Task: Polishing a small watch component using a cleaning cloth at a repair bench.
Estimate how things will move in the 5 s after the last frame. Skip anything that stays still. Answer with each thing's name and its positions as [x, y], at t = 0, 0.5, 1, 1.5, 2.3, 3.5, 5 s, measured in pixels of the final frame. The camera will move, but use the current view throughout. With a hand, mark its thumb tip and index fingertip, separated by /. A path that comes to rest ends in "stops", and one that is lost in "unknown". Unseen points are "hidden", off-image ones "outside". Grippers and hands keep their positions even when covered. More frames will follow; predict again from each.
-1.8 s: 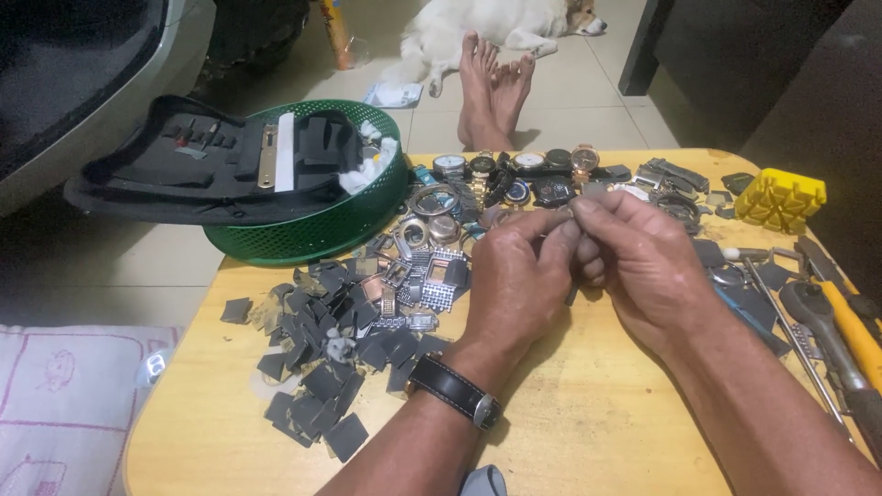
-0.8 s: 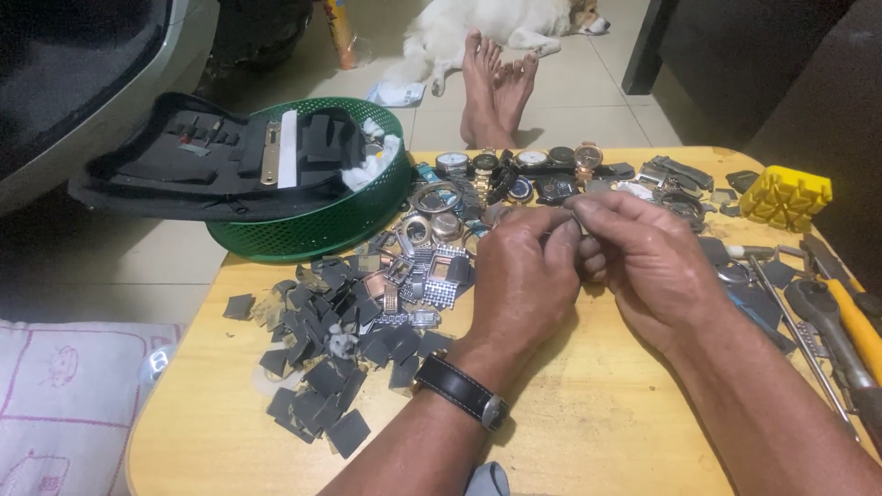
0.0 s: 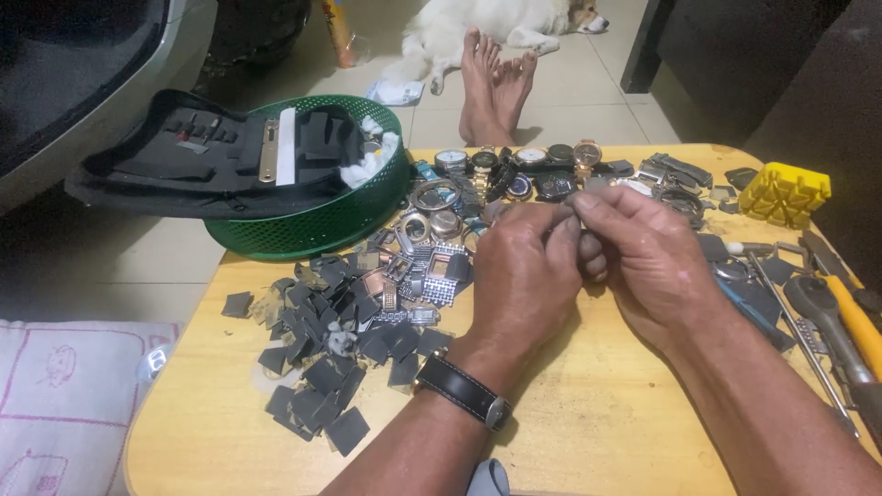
left hand: [566, 223]/[578, 221] [573, 224]/[586, 218] [569, 225]/[582, 220] [570, 227]/[580, 220] [568, 228]/[579, 227] [574, 234]/[590, 239] [563, 238]/[575, 224]
right hand: [581, 192]/[577, 202] [579, 192]/[578, 202] [584, 190]/[580, 201] [589, 193]/[581, 201] [594, 213]/[575, 197] [587, 200]/[578, 200] [589, 195]/[590, 194]

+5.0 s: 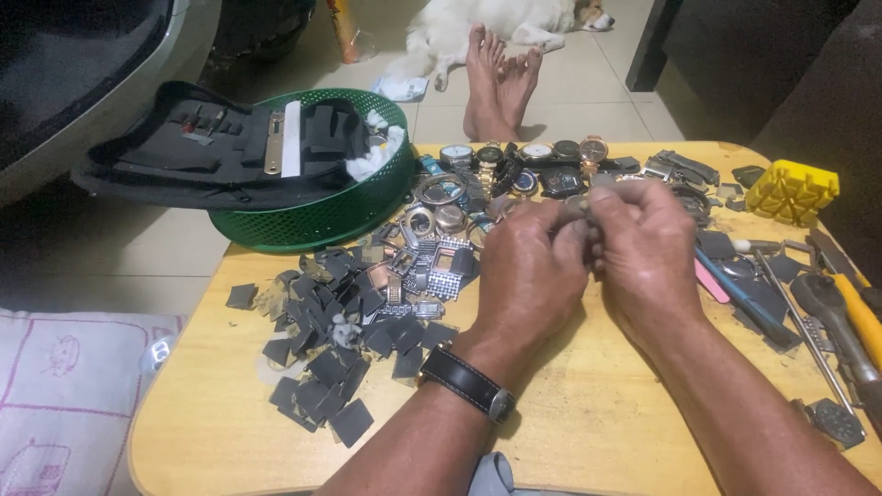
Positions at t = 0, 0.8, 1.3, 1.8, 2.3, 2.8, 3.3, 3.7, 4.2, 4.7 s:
left hand: [573, 231]/[585, 218] [576, 202]/[602, 217] [569, 215]/[590, 227] [574, 220]/[592, 231] [568, 218]/[589, 230] [572, 222]/[594, 232] [565, 219]/[582, 231] [561, 214]/[577, 222] [568, 223]/[585, 232] [564, 206]/[579, 221]
right hand: [600, 190]/[600, 189] [606, 179]/[590, 214] [599, 181]/[596, 205] [603, 183]/[601, 200] [602, 183]/[605, 196] [604, 176]/[606, 193] [598, 183]/[599, 196] [616, 173]/[611, 194] [599, 185]/[601, 194] [605, 195]/[606, 184]

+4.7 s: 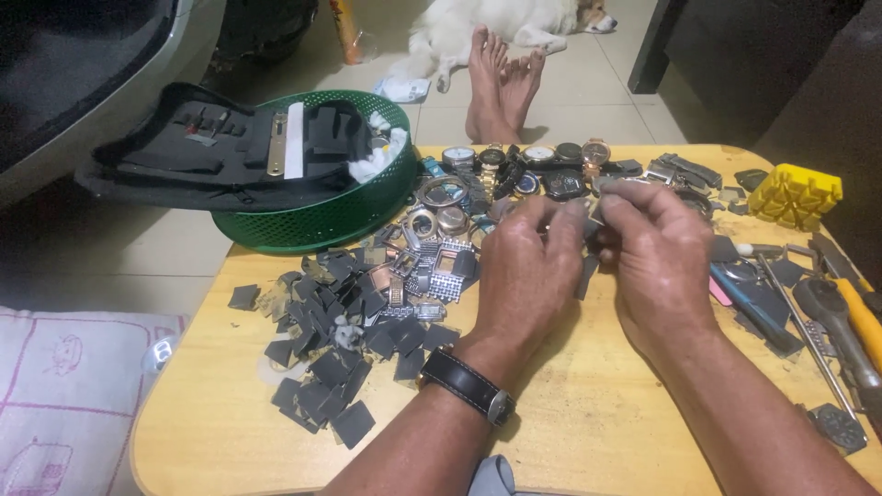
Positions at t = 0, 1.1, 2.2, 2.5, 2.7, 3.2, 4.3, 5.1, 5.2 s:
left hand: [564, 211]/[579, 226] [568, 211]/[595, 218] [567, 218]/[594, 232] [569, 223]/[593, 235] [574, 220]/[597, 229] [570, 222]/[595, 224] [568, 229]/[582, 228] [592, 238]/[611, 246] [596, 235]/[610, 248]
right hand: [605, 200]/[606, 189] [604, 204]/[598, 193] [600, 196]/[587, 221] [590, 202]/[576, 217] [595, 197]/[577, 211] [602, 197]/[584, 211] [623, 200]/[615, 197] [604, 200]/[596, 200] [616, 194]/[611, 201]

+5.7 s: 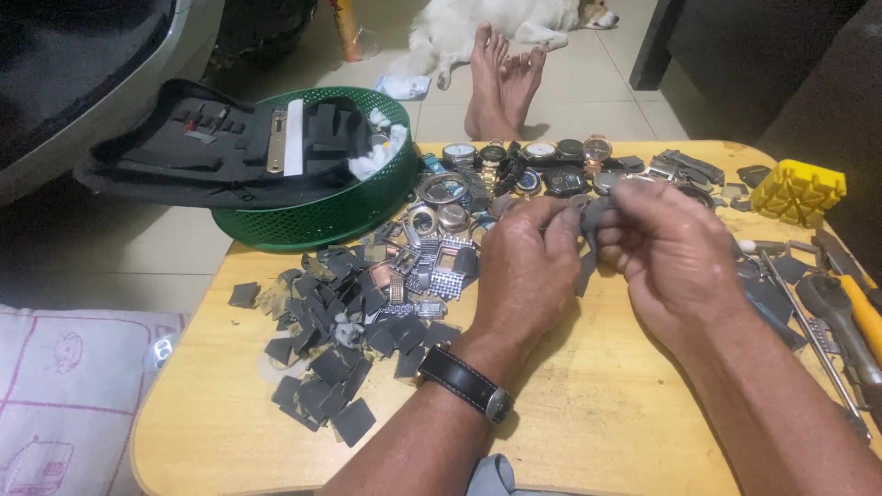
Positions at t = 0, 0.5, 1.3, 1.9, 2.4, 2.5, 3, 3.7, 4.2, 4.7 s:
left hand: [569, 221]/[584, 219] [574, 223]/[588, 222] [569, 223]/[584, 225] [578, 224]/[588, 237] [567, 219]/[583, 233] [577, 226]/[590, 238] [584, 229]/[592, 241] [582, 228]/[591, 249] [577, 229]/[588, 251] [585, 234]/[592, 253]
right hand: [625, 190]/[621, 190] [594, 214]/[584, 193] [591, 212]/[584, 197] [598, 210]/[591, 197] [594, 216]/[586, 202] [597, 213]/[592, 200] [603, 210]/[596, 194] [601, 209]/[593, 200] [598, 212]/[591, 198] [600, 210]/[593, 191]

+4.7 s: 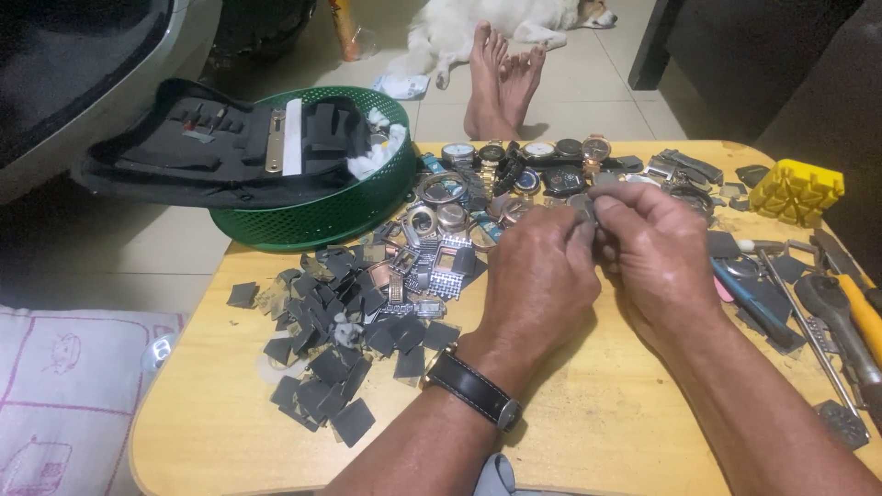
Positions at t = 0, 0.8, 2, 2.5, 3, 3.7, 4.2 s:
small dark gray polishing sheet: [591, 214] [585, 217] [589, 218] [582, 222] [587, 221] [578, 226] [589, 214]
left hand: [584, 233]/[591, 252] [575, 227]/[582, 244] [577, 231]/[585, 251] [565, 224]/[577, 240] [564, 224]/[581, 227] [553, 219]/[567, 220] [570, 209]/[585, 222]
right hand: [598, 209]/[592, 191] [593, 212]/[591, 198] [594, 212]/[593, 201] [588, 216]/[586, 208] [597, 202]/[599, 195] [582, 209]/[583, 201] [595, 196]/[598, 184]

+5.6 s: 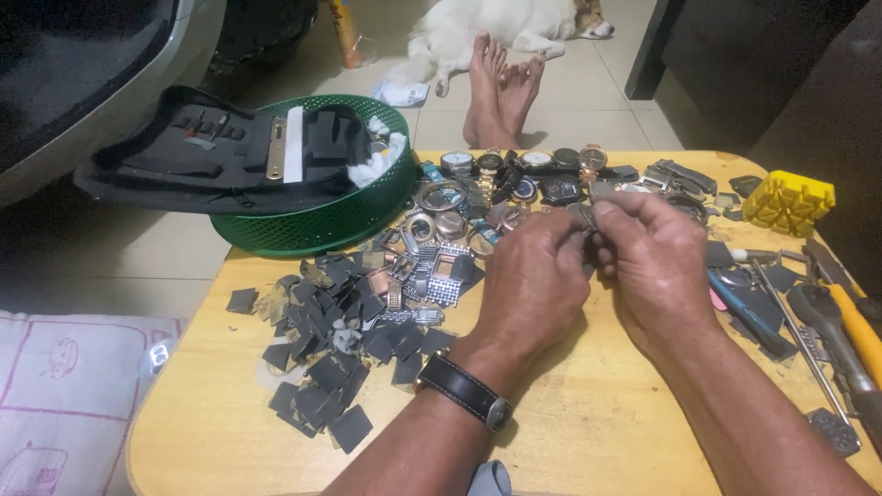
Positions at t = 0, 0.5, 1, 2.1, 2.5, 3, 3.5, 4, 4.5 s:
small dark gray polishing sheet: [591, 218] [583, 224] [582, 220] [574, 215] [579, 219] [582, 219] [573, 218] [585, 216] [576, 218]
left hand: [569, 235]/[590, 233] [561, 236]/[583, 225] [569, 231]/[589, 220] [577, 247]/[572, 222] [579, 249]/[575, 222] [579, 248]/[573, 219] [574, 248]/[562, 212] [582, 253]/[569, 205] [576, 249]/[559, 202]
right hand: [596, 204]/[594, 195] [586, 212]/[584, 203] [579, 206]/[574, 194] [575, 205]/[572, 196] [582, 206]/[587, 194] [585, 205]/[592, 193] [581, 212]/[585, 195] [587, 200]/[593, 193] [581, 201]/[591, 189]

